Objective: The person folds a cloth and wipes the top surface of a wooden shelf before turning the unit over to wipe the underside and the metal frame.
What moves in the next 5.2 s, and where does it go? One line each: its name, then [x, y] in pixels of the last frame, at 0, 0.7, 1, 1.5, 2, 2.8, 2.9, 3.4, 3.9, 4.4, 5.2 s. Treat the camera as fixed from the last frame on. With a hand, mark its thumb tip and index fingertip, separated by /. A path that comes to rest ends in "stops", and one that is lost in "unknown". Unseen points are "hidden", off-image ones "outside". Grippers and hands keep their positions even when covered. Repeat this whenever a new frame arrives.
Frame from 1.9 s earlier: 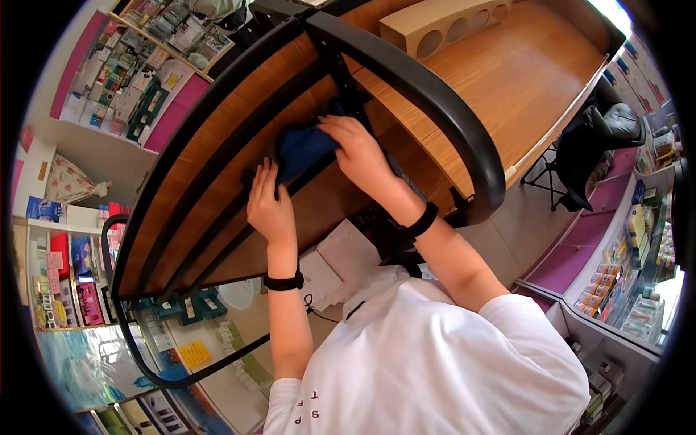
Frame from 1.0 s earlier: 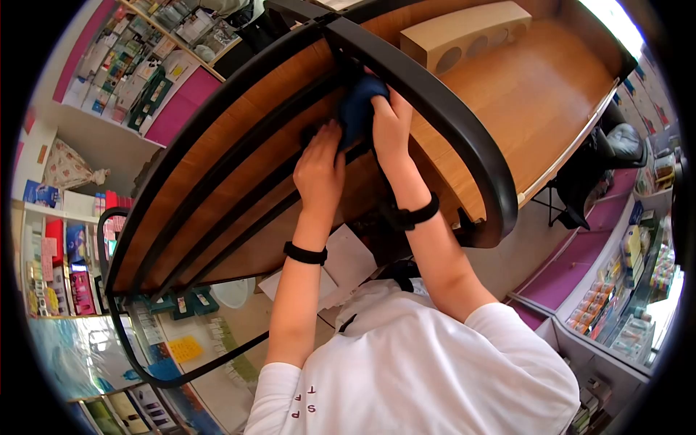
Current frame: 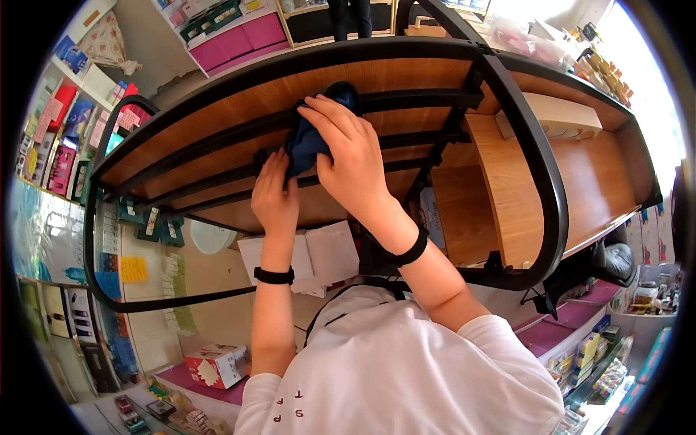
blue and gray cleaning cloth: [309, 137] [444, 119] [438, 117] [381, 133] [301, 154] [417, 158] [426, 160] [498, 251] [507, 268] [500, 277] [504, 286]
left hand: [287, 174]/[287, 154] [409, 154]/[418, 134] [407, 155]/[418, 138] [359, 162]/[369, 146] [274, 180]/[273, 160] [389, 154]/[401, 138] [404, 152]/[417, 135] [499, 213]/[512, 192] [488, 237]/[505, 231] [494, 251]/[503, 235] [469, 273]/[484, 269]
right hand: [334, 142]/[310, 108] [473, 124]/[469, 91] [452, 127]/[465, 99] [398, 146]/[407, 117] [334, 165]/[326, 141] [438, 184]/[438, 164] [436, 195]/[437, 180] [489, 305]/[501, 282] [516, 302]/[544, 295] [508, 299]/[533, 294] [523, 291]/[536, 282]

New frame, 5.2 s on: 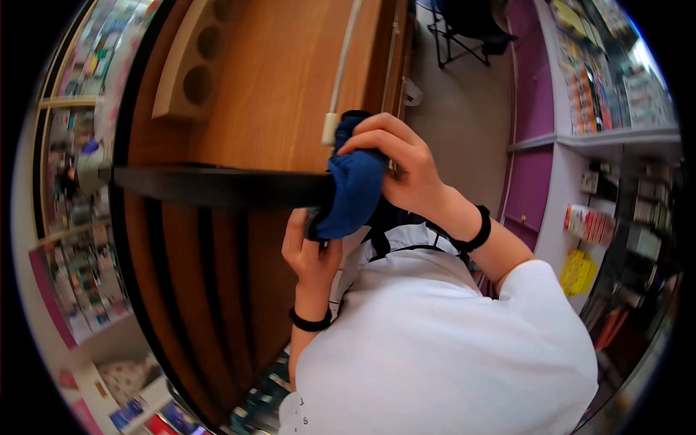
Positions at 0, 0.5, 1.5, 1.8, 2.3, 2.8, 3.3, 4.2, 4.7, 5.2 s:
blue and gray cleaning cloth: [352, 187] [374, 198] [295, 257] [289, 345] [315, 433] outside outside outside outside outside
left hand: [329, 218]/[321, 208] [349, 227]/[343, 209] [333, 287]/[311, 293] [326, 352]/[315, 360] outside outside outside outside outside [202, 424]/[196, 429]
right hand: [371, 160]/[350, 150] [382, 188]/[363, 174] [293, 220]/[289, 215] [289, 327]/[267, 336] [298, 419]/[286, 425] outside outside/[303, 433] outside outside outside

